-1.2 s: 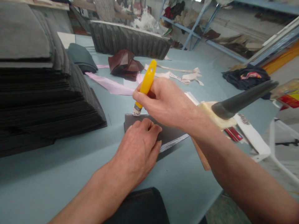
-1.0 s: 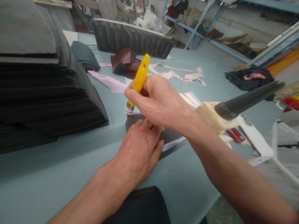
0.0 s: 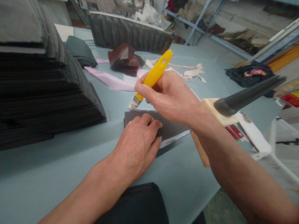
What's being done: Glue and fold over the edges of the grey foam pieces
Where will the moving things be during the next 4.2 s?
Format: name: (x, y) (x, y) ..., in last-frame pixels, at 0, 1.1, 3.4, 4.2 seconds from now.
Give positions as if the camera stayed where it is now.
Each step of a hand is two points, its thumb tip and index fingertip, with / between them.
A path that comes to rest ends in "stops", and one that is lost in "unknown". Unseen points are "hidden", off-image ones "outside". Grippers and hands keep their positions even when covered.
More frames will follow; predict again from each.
yellow-handled glue brush: (151, 79) (212, 86) hidden hidden
grey foam piece: (158, 127) (158, 127) outside hidden
right hand: (129, 87)/(144, 99) (186, 91)/(191, 99) unknown

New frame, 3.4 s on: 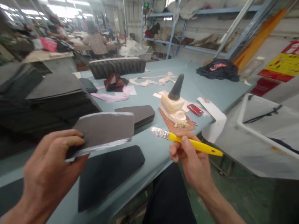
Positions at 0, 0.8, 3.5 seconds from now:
yellow-handled glue brush: (186, 142) (129, 175) (155, 136)
grey foam piece: (102, 132) (76, 184) (80, 163)
left hand: (86, 147)/(79, 143) (60, 201)/(41, 204) (40, 192)/(36, 197)
right hand: (182, 136)/(174, 138) (101, 180)/(115, 186) (135, 146)/(144, 150)

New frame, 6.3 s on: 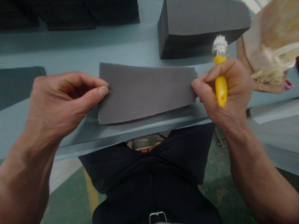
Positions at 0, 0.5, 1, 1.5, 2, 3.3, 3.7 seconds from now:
left hand: (106, 88)/(106, 86) (106, 91)/(107, 88) (108, 92)/(109, 90) (106, 93)/(108, 90) (106, 92)/(107, 89) (109, 93)/(108, 88) (111, 95)/(108, 89)
right hand: (191, 85)/(203, 83) (187, 84)/(200, 84) (187, 85)/(198, 85) (188, 85)/(199, 85) (189, 84)/(200, 85) stops

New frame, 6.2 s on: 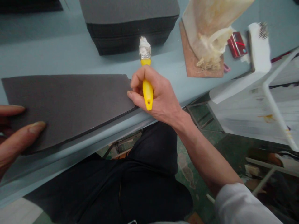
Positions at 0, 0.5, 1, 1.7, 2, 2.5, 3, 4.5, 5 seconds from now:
yellow-handled glue brush: (147, 73) (146, 74) (159, 62) (101, 73) (101, 77) (103, 84) (100, 88) outside outside
grey foam piece: (68, 110) (77, 109) (68, 116) stops
right hand: (127, 94)/(133, 92) (128, 100)/(132, 93) (129, 90)/(138, 85) (91, 101)/(89, 96) (89, 102)/(88, 98) (91, 105)/(91, 99) (86, 108)/(90, 102) unknown

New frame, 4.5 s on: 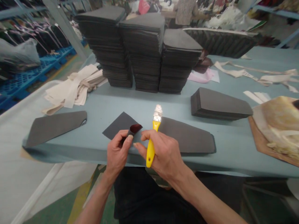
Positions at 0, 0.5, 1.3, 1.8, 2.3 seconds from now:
yellow-handled glue brush: (154, 136) (150, 130) (155, 134) (247, 125) (245, 136)
dark blue-grey fabric piece: (121, 127) (125, 132) (129, 132) (184, 127) (194, 138)
left hand: (132, 135)/(133, 136) (124, 137)/(121, 131) (113, 123)/(108, 120) (151, 122)/(149, 117) (168, 133)/(169, 130)
right hand: (136, 142)/(142, 141) (145, 135)/(141, 136) (149, 139)/(145, 141) (219, 129)/(224, 133) (221, 139)/(229, 141)

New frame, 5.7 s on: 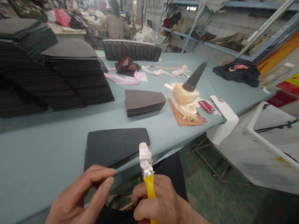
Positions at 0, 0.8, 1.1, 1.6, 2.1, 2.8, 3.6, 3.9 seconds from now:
yellow-handled glue brush: (149, 184) (158, 166) (155, 157) (153, 158) (147, 161) (148, 162) (150, 159) (150, 162)
left hand: (108, 183)/(111, 176) (117, 173)/(123, 173) (119, 171)/(124, 172) (118, 170)/(123, 169) (117, 172)/(123, 163) (117, 173)/(123, 166) (127, 167)/(129, 172) (127, 168)/(129, 171)
right hand: outside/(135, 221) (185, 162)/(159, 167) (171, 148)/(159, 155) (164, 148)/(156, 154) (159, 150)/(151, 158) (160, 151)/(151, 159) (163, 150)/(153, 155) (165, 155)/(150, 159)

